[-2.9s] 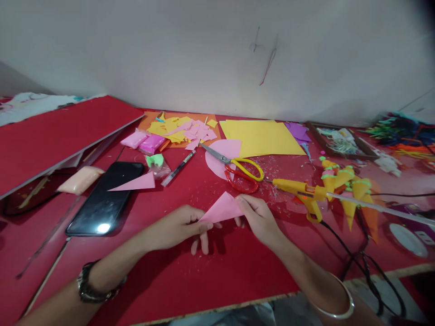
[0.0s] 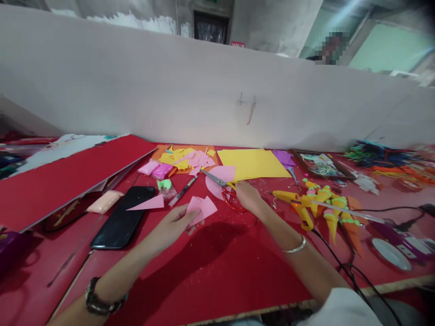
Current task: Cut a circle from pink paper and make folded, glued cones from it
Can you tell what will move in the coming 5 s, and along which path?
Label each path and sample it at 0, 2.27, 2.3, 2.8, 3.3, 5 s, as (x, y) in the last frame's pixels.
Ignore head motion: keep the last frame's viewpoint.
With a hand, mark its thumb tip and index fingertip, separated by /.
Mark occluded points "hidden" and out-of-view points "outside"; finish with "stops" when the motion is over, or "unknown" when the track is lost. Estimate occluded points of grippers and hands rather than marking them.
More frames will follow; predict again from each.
folded pink paper triangle: (200, 209) (201, 178) (201, 178) (202, 186) (204, 189) hidden
scissors with yellow and red handles: (228, 185) (236, 213) (236, 213) (236, 213) (237, 216) (235, 218)
left hand: (201, 209)/(194, 225) (204, 178)/(199, 197) (204, 178)/(199, 196) (207, 185)/(202, 200) (210, 190)/(204, 205) unknown
right hand: (239, 189)/(235, 187) (231, 227)/(237, 223) (231, 227)/(238, 224) (229, 231)/(233, 220) (231, 229)/(239, 225) (227, 230)/(242, 227)

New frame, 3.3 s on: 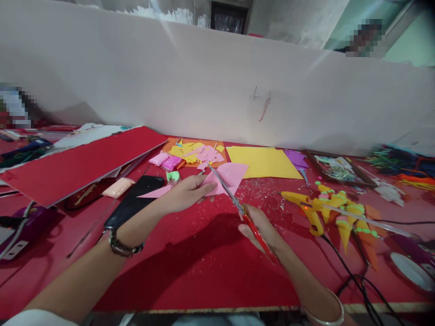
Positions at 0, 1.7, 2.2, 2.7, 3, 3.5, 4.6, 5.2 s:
folded pink paper triangle: (211, 183) hidden hidden hidden hidden hidden (178, 205) (178, 205)
scissors with yellow and red handles: (243, 213) (240, 215) (235, 220) (230, 222) (229, 223) (233, 217) (230, 218) (231, 210)
narrow pink paper triangle: (156, 193) (156, 193) (156, 193) (156, 193) (156, 193) (156, 193) (156, 193) (162, 219)
right hand: (236, 225)/(244, 222) (231, 226)/(247, 224) (225, 232)/(240, 226) (220, 236)/(233, 225) (221, 237)/(232, 226) (227, 229)/(238, 223) (227, 231)/(235, 223) (231, 218)/(239, 220)

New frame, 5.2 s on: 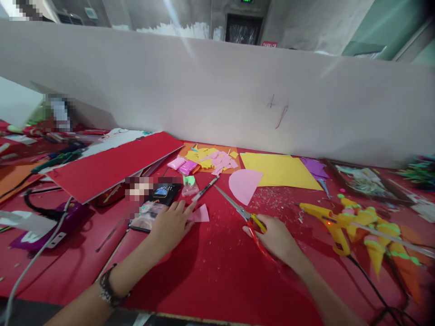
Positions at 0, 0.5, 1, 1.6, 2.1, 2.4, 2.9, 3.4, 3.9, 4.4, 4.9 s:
scissors with yellow and red handles: (249, 219) (235, 216) (224, 214) (230, 217) (230, 217) (230, 217) (230, 217) (229, 213) (232, 216) (240, 174) (251, 179)
rounded pink paper piece: (244, 185) (244, 185) (244, 185) (243, 180) (243, 184) (245, 180) (267, 210) (280, 253) (285, 265) (276, 274) (229, 254)
narrow pink paper triangle: (184, 219) (187, 240) (184, 224) stops
left hand: (190, 218)/(196, 200) (200, 218)/(198, 203) (221, 228)/(223, 219) (229, 278)/(229, 239) (232, 267)/(225, 255) (235, 259)/(231, 249) (233, 277)/(243, 244) (222, 203)/(227, 205) (221, 208)/(226, 208) (233, 180)/(231, 177) (247, 183)/(246, 176)
right hand: (247, 227)/(255, 230) (234, 219)/(244, 222) (230, 225)/(230, 226) (234, 198)/(240, 177) (241, 194)/(238, 181) (252, 186)/(248, 174) (285, 215)/(300, 191) (301, 244)/(308, 232) (309, 249)/(311, 240) (301, 250)/(302, 242) (281, 243)/(281, 240)

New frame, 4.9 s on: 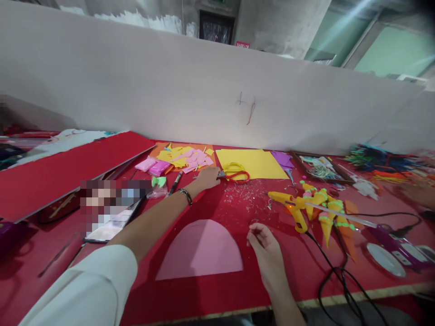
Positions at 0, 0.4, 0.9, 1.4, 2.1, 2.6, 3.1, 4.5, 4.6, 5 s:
rounded pink paper piece: (202, 251) (202, 251) (197, 237) (214, 251) (210, 238) (208, 230) stops
left hand: (222, 179)/(221, 173) (210, 211)/(220, 195) (204, 310)/(216, 252) outside/(222, 259) (197, 258)/(213, 252) (195, 241)/(189, 248) (193, 244)/(203, 235) (196, 244)/(200, 226) (196, 244)/(203, 225) (197, 247)/(207, 230)
right hand: (249, 231)/(250, 229) (217, 285)/(209, 243) (213, 305)/(217, 244) (208, 325)/(212, 276) (231, 262)/(214, 254) (222, 232)/(231, 243) (222, 230)/(226, 234) (223, 227)/(226, 229) stops

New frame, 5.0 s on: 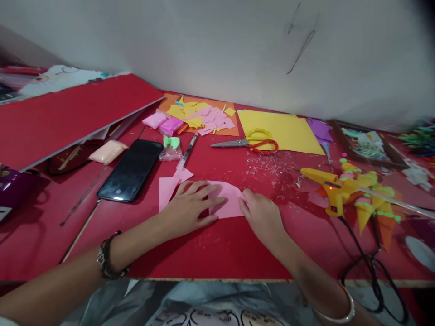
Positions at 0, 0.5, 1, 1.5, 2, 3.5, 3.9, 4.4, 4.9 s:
rounded pink paper piece: (227, 199) (227, 199) (228, 200) (230, 201) (236, 202) (238, 211) (240, 212) (227, 218) (228, 217)
pink paper quarter circle: hidden hidden hidden hidden hidden hidden hidden (257, 215) (275, 217)
left hand: (216, 216)/(226, 201) (213, 217)/(224, 197) (208, 216)/(223, 191) (211, 216)/(222, 182) (219, 211)/(231, 181) (223, 205)/(230, 190) (226, 205)/(233, 190) (225, 206)/(233, 190) (228, 210)/(235, 193)
right hand: (242, 199)/(245, 201) (237, 222)/(218, 214) (254, 224)/(235, 218) (281, 221)/(266, 215) (258, 214)/(256, 202) (261, 207)/(261, 191) (261, 212)/(255, 197) (267, 223)/(261, 212) (289, 218)/(281, 214)

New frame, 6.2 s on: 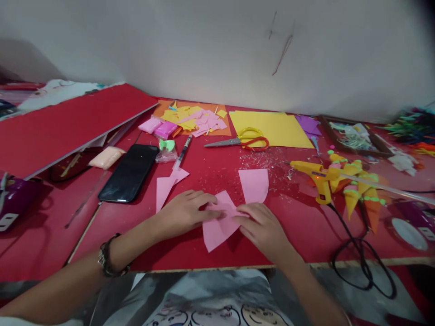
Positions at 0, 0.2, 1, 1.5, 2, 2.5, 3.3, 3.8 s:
rounded pink paper piece: (220, 220) (216, 221) (223, 209) (224, 210) (223, 209) stops
left hand: (211, 214)/(224, 213) (209, 227)/(222, 224) (215, 221)/(216, 220) (215, 221)/(213, 221) (215, 220)/(216, 217) (214, 218)/(212, 214) (213, 217)/(196, 223) (216, 220)/(198, 220)
right hand: (240, 220)/(231, 218) (236, 226)/(229, 223) (243, 221)/(242, 224) (248, 219)/(243, 218) (237, 220)/(239, 222) stops

